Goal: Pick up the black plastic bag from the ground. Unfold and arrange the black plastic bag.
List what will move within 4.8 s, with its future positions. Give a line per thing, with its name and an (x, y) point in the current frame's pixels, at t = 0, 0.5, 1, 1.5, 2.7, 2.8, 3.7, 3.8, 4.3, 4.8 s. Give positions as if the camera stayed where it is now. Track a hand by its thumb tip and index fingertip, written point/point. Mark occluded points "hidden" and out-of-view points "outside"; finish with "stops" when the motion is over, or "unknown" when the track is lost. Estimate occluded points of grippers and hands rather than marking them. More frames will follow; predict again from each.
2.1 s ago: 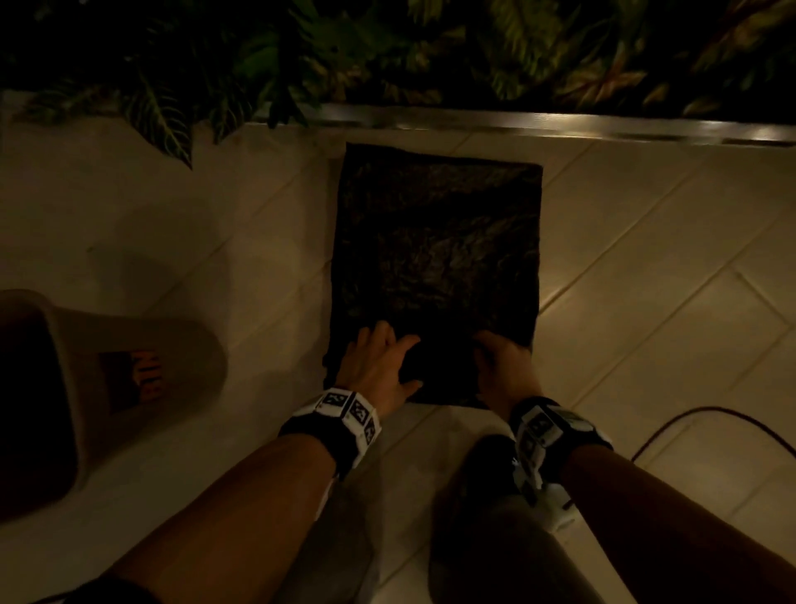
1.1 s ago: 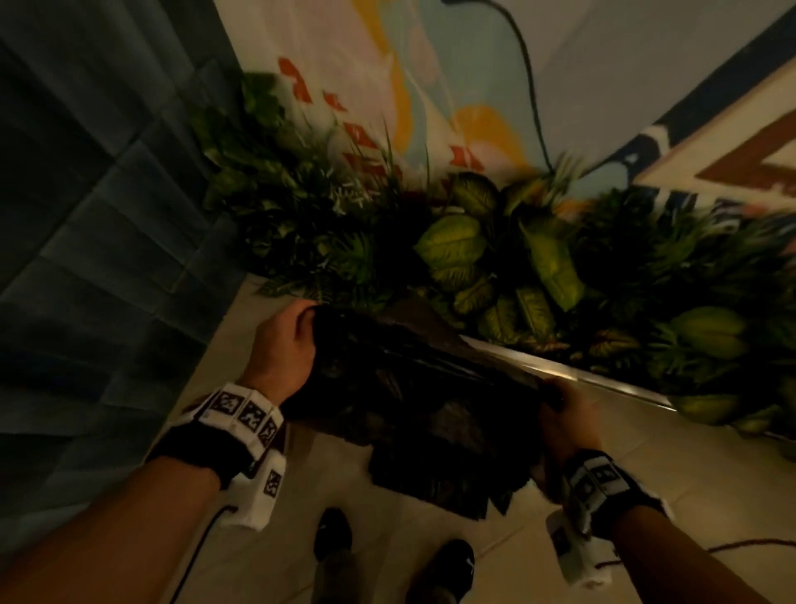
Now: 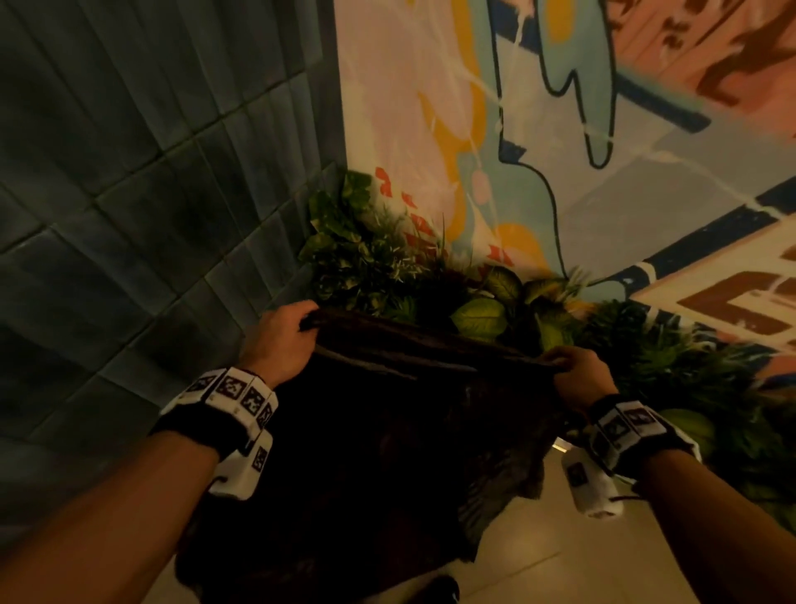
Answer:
black plastic bag: (379, 448) (391, 435) (387, 474) (364, 498) (351, 448) (360, 447) (343, 497) (354, 512) (361, 504) (380, 527)
left hand: (314, 324)/(330, 323) (385, 397)/(373, 294) (343, 347)/(353, 366) (370, 406)/(385, 337) (322, 417)/(321, 307) (342, 403)/(360, 347) (309, 402)/(336, 400) (281, 388)/(310, 387) (355, 464)/(364, 365) (364, 453)/(366, 442)
right hand: (557, 381)/(539, 366) (460, 324)/(442, 312) (444, 324)/(445, 325) (381, 372)/(372, 388) (414, 312)/(405, 327) (369, 333)/(363, 329) (360, 345)/(353, 360) (353, 407)/(360, 373) (406, 390)/(391, 397) (462, 419)/(446, 423)

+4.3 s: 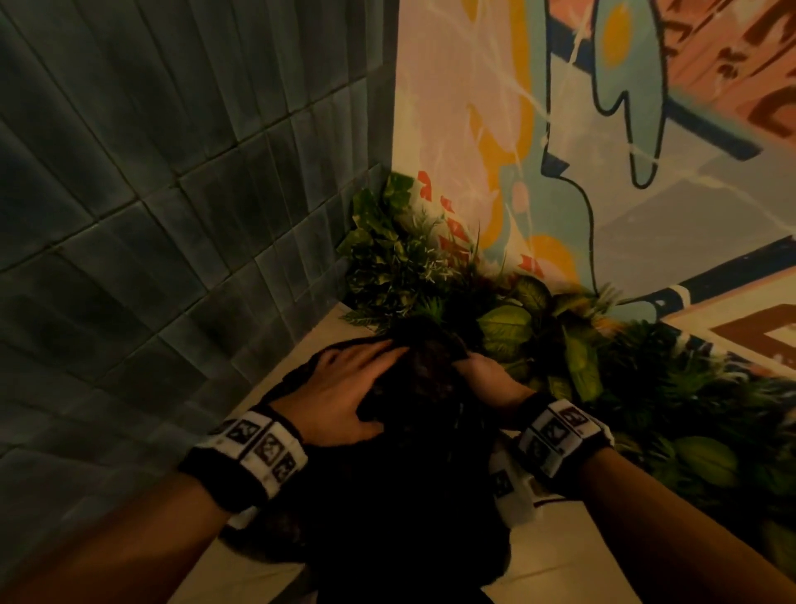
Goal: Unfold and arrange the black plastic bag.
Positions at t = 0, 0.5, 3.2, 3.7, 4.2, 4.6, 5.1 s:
black plastic bag: (392, 467) (408, 491) hidden (285, 450) (321, 441) (320, 430) (316, 421)
left hand: (393, 427)/(409, 343) (403, 418)/(405, 409) unknown
right hand: (441, 371)/(427, 377) (489, 405)/(473, 408) unknown

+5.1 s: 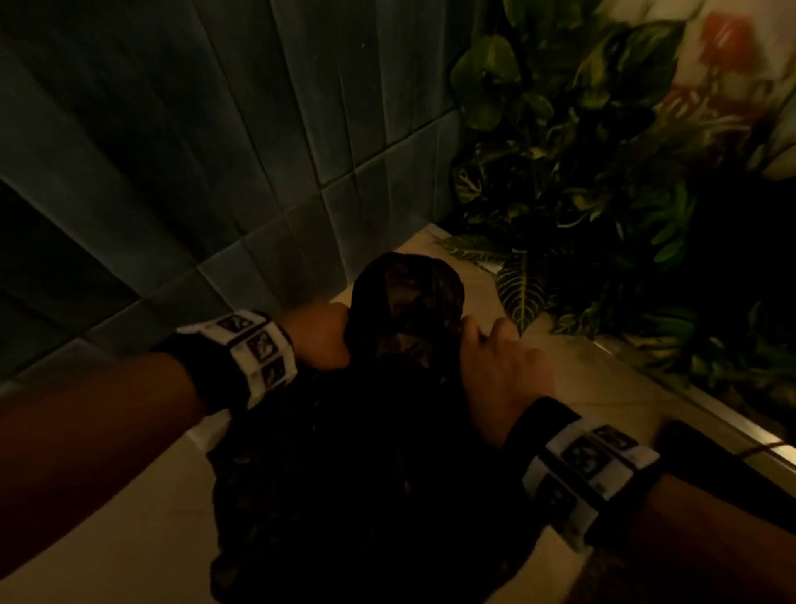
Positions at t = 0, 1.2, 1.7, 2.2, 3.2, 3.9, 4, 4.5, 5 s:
black plastic bag: (379, 442) (427, 458) (461, 421) (453, 424) (398, 440) (392, 440) (391, 438) (380, 429) (381, 444)
right hand: (457, 373)/(469, 321) (518, 363)/(538, 350) (517, 352)/(528, 340) (525, 352)/(534, 348) (498, 350)/(499, 359) (479, 330)/(479, 348) (485, 321)/(485, 336) (499, 320)/(490, 329) (484, 352)/(490, 363)

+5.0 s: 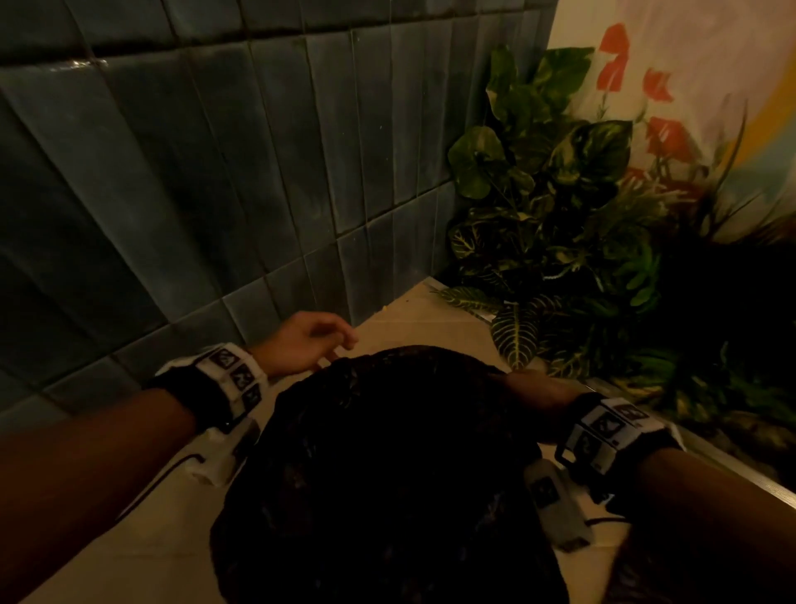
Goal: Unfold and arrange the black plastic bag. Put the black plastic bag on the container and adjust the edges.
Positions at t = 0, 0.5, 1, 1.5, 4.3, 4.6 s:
black plastic bag: (388, 473) (398, 484) (383, 481) (384, 506) (363, 482) (354, 505)
left hand: (349, 339)/(356, 347) (379, 363)/(380, 359) (351, 339)/(351, 362) (385, 352)/(381, 371) unknown
right hand: (486, 379)/(491, 393) (449, 381)/(458, 378) (504, 427)/(503, 444) (414, 403)/(396, 360) (481, 445)/(481, 436) (478, 449)/(479, 439)

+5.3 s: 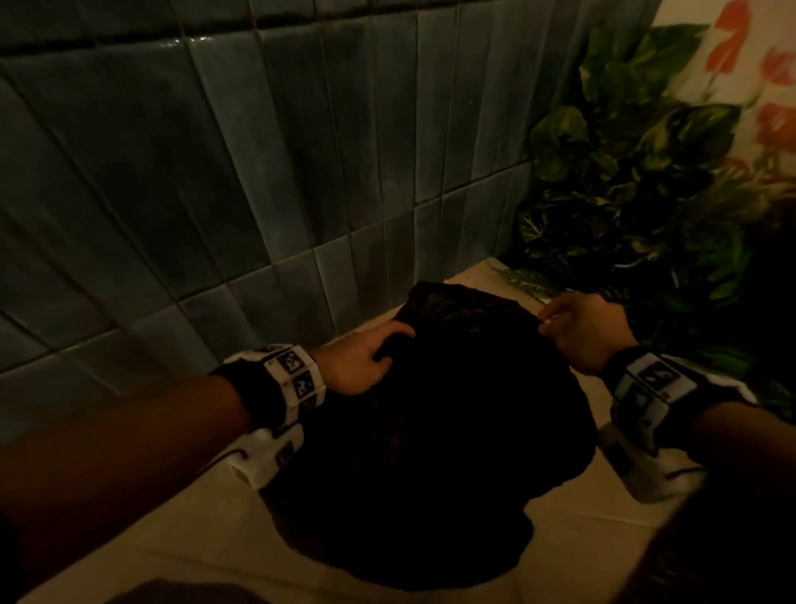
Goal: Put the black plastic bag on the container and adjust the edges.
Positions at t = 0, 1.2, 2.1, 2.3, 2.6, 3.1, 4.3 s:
black plastic bag: (435, 436) (497, 380) (503, 352) (507, 349) (504, 352) (505, 347) (505, 335)
left hand: (393, 361)/(416, 338) (451, 409)/(431, 355) (445, 401)/(455, 388) (444, 407)/(448, 398) (465, 424)/(450, 404) (474, 412)/(481, 379) (473, 399)/(483, 362)
right hand: (542, 329)/(539, 325) (559, 408)/(571, 384) (571, 411)/(532, 416) (637, 401)/(561, 388) (537, 411)/(532, 392) (523, 428)/(529, 392) (523, 362)/(510, 364)

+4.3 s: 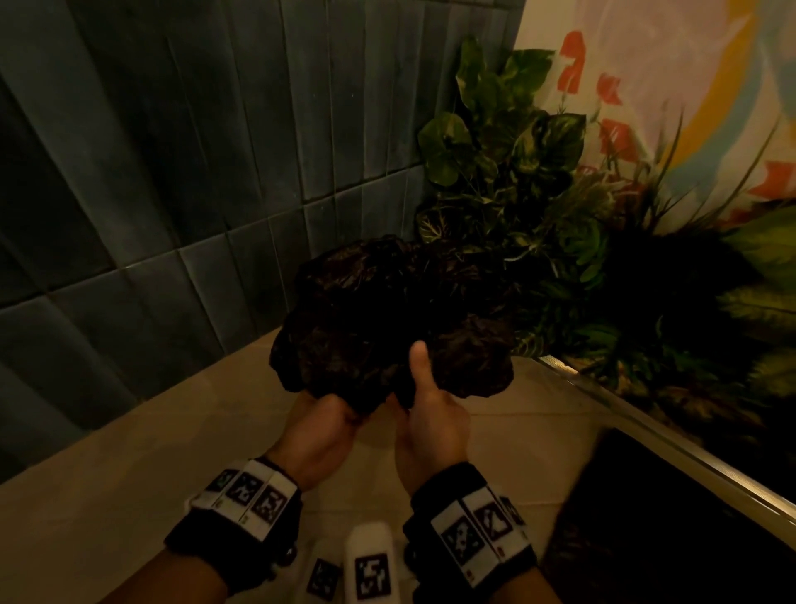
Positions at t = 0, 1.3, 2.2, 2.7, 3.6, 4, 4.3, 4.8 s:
black plastic bag: (396, 324) (388, 319) (383, 309) (380, 323) (388, 307) (392, 309) (387, 313) (352, 330)
left hand: (368, 399)/(375, 356) (366, 394)/(370, 375) (349, 325)/(336, 323) (319, 350)/(327, 337) (340, 372)/(348, 355) (379, 364)/(404, 316) (329, 347)/(357, 341) (278, 367)/(259, 334)
right hand: (414, 349)/(404, 355) (422, 386)/(424, 364) (380, 381)/(378, 364) (373, 390)/(376, 378) (394, 353)/(400, 351) (388, 388)/(392, 360) (424, 390)/(427, 381) (370, 391)/(370, 366)

